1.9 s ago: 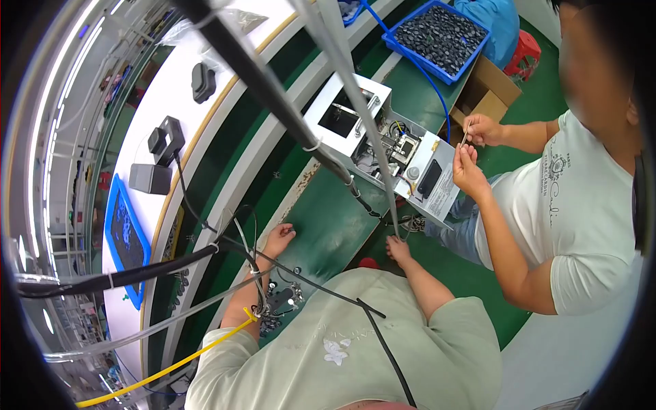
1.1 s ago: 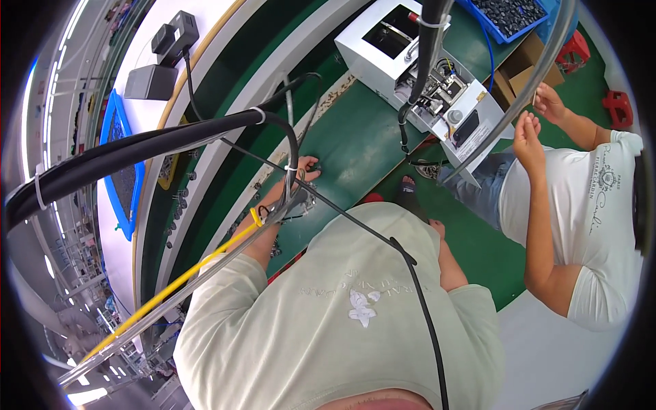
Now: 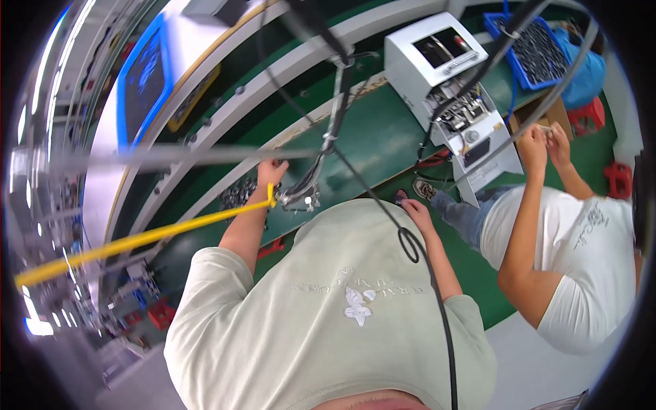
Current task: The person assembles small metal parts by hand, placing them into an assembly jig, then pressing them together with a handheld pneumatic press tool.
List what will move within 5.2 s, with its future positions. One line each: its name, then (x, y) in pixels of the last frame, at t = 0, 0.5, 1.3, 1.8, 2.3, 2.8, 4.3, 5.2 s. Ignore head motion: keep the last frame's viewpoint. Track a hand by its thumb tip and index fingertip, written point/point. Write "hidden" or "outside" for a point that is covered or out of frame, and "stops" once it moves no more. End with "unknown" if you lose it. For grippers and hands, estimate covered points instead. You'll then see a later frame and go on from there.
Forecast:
grey handheld pneumatic tool: (300, 197) (297, 163) (343, 158) (339, 179) (326, 181) (292, 181) stops
small round black and metal plug part: hidden hidden (301, 184) (301, 184) (301, 184) (301, 184) (301, 184) (334, 185)
left hand: (285, 165)/(279, 159) (250, 215)/(243, 210) (256, 166)/(251, 158) (292, 115)/(288, 107) (266, 178)/(263, 171) (305, 172)/(286, 159) (301, 180)/(300, 170) (325, 150)/(323, 137)
right hand: (403, 204)/(402, 203) (292, 184)/(290, 166) (331, 161)/(335, 156) (341, 181)/(346, 171) (341, 188)/(344, 163) (342, 206)/(342, 205) (323, 225)/(314, 227) (334, 188)/(337, 181)

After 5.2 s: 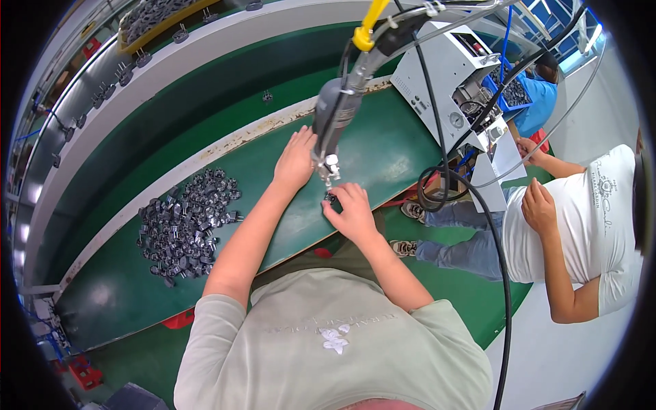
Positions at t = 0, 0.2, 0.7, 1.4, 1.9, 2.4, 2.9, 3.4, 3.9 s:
grey handheld pneumatic tool: (334, 113) (334, 113) (334, 113) (322, 113) (320, 120) (351, 128) (369, 127) (335, 119) (358, 103)
small round black and metal plug part: (266, 97) (266, 97) (266, 97) (243, 111) (231, 119) (243, 138) hidden hidden hidden
left hand: (315, 151)/(315, 133) (324, 130)/(330, 123) (301, 111)/(304, 100) (260, 111)/(261, 98) (258, 111)/(259, 100) (271, 148)/(277, 133) (309, 94)/(303, 72) (320, 81)/(317, 80) (255, 143)/(254, 140)
right hand: (328, 203)/(333, 193) (327, 203)/(333, 192) (276, 229)/(290, 189) (312, 161)/(334, 132) (307, 145)/(345, 131) (340, 155)/(379, 139) (343, 164)/(403, 139) (349, 163)/(328, 115) (326, 119)/(348, 86)

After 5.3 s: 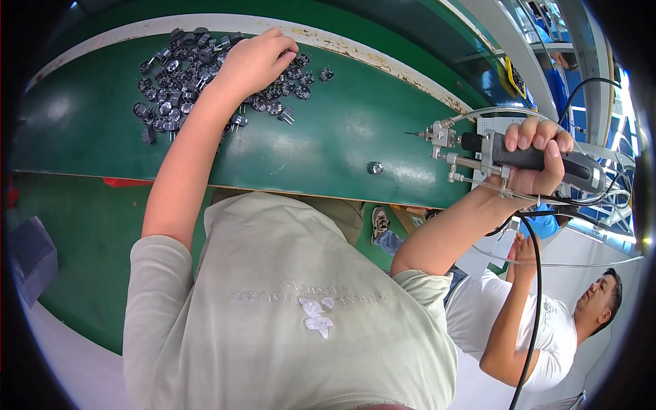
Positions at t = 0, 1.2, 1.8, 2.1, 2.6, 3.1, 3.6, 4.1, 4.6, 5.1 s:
grey handheld pneumatic tool: (535, 158) (538, 165) (534, 164) (537, 159) (529, 125) (518, 131) (524, 133) (495, 80) (519, 125) (506, 131)
small round black and metal plug part: (376, 168) (376, 168) (376, 168) (376, 168) (376, 168) (376, 168) (376, 168) (376, 168) (376, 168) (370, 134)
right hand: (555, 153)/(561, 144) (560, 163)/(566, 153) (560, 163)/(565, 155) (550, 147)/(559, 144) (529, 93)/(524, 103) (508, 105)/(531, 111) (513, 109)/(527, 116) (504, 67)/(516, 77) (481, 99)/(502, 104) (465, 108)/(490, 111)

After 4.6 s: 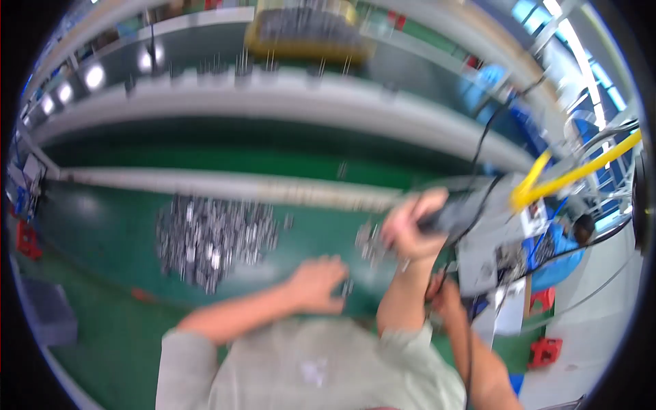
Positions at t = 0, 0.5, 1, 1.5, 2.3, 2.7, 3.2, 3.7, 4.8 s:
grey handheld pneumatic tool: (446, 218) (430, 233) (423, 249) (401, 249) (428, 254) (434, 245) (426, 254) (420, 257) (399, 255)
small round black and metal plug part: (346, 287) (333, 265) (330, 255) stops
left hand: (343, 298)/(342, 274) (329, 271)/(333, 263) (328, 265)/(333, 250) (329, 266)/(336, 253) (303, 174)/(307, 157) (276, 231)/(280, 223) (337, 265)/(339, 252) (337, 265)/(338, 259) (328, 266)/(333, 254)
right hand: (397, 214)/(421, 208) (378, 233)/(408, 222) (385, 254)/(417, 234) (377, 259)/(401, 241) (420, 261)/(434, 246) (436, 249)/(445, 234) (434, 264)/(438, 246) (427, 268)/(437, 245) (389, 262)/(406, 246)

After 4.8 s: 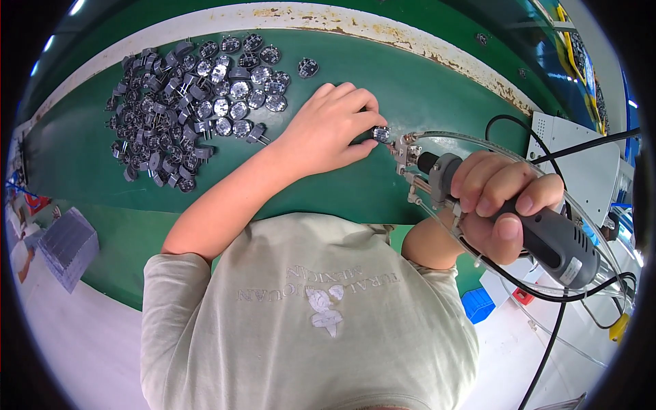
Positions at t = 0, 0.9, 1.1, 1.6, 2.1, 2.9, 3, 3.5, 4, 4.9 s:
grey handheld pneumatic tool: (521, 218) (518, 217) (519, 222) (515, 216) (479, 168) (467, 173) (479, 190) (534, 222) (534, 227) (540, 238)
small round black and metal plug part: (381, 134) (381, 134) (382, 134) (381, 133) (385, 130) (288, 40) (286, 8) outside outside outside
left hand: (366, 142)/(378, 125) (367, 141)/(380, 125) (367, 142)/(380, 125) (368, 141)/(379, 124) (384, 142)/(385, 129) (297, 61)/(296, 39) (278, 28)/(275, 7) outside outside outside
right hand: (503, 227)/(533, 204) (497, 228)/(530, 203) (499, 230)/(532, 208) (495, 228)/(520, 203) (486, 172)/(493, 149) (554, 219)/(574, 193) (536, 236)/(558, 225) (519, 230)/(544, 195) (520, 249)/(545, 211) (559, 294)/(576, 250)

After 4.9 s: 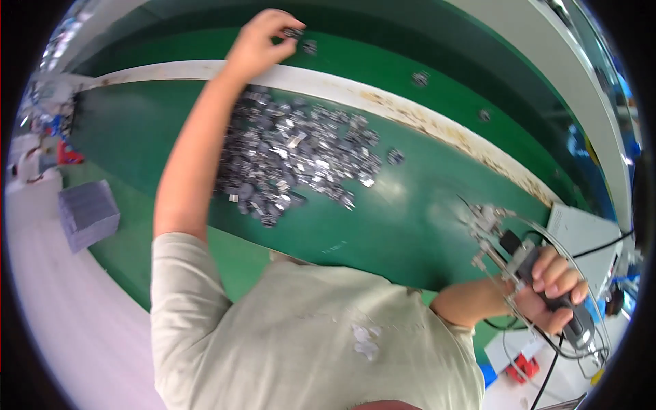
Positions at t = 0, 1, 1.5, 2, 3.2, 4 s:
grey handheld pneumatic tool: (549, 289) (549, 286) (552, 291) (553, 305) (542, 277) (535, 263)
small round black and metal plug part: (292, 34) (364, 131) hidden hidden hidden hidden
small round black and metal plug part: (420, 79) (420, 79) (420, 79) (440, 91) (438, 210) (439, 212)
left hand: (288, 40)/(296, 24) (353, 135)/(367, 114) (310, 48)/(292, 22) (435, 97)/(440, 79) (421, 212)/(434, 198) (424, 218)/(435, 204)
right hand: (562, 326)/(575, 294) (557, 317)/(570, 288) (554, 315)/(568, 288) (551, 320)/(564, 298) (535, 297)/(560, 270) (534, 285)/(550, 258)

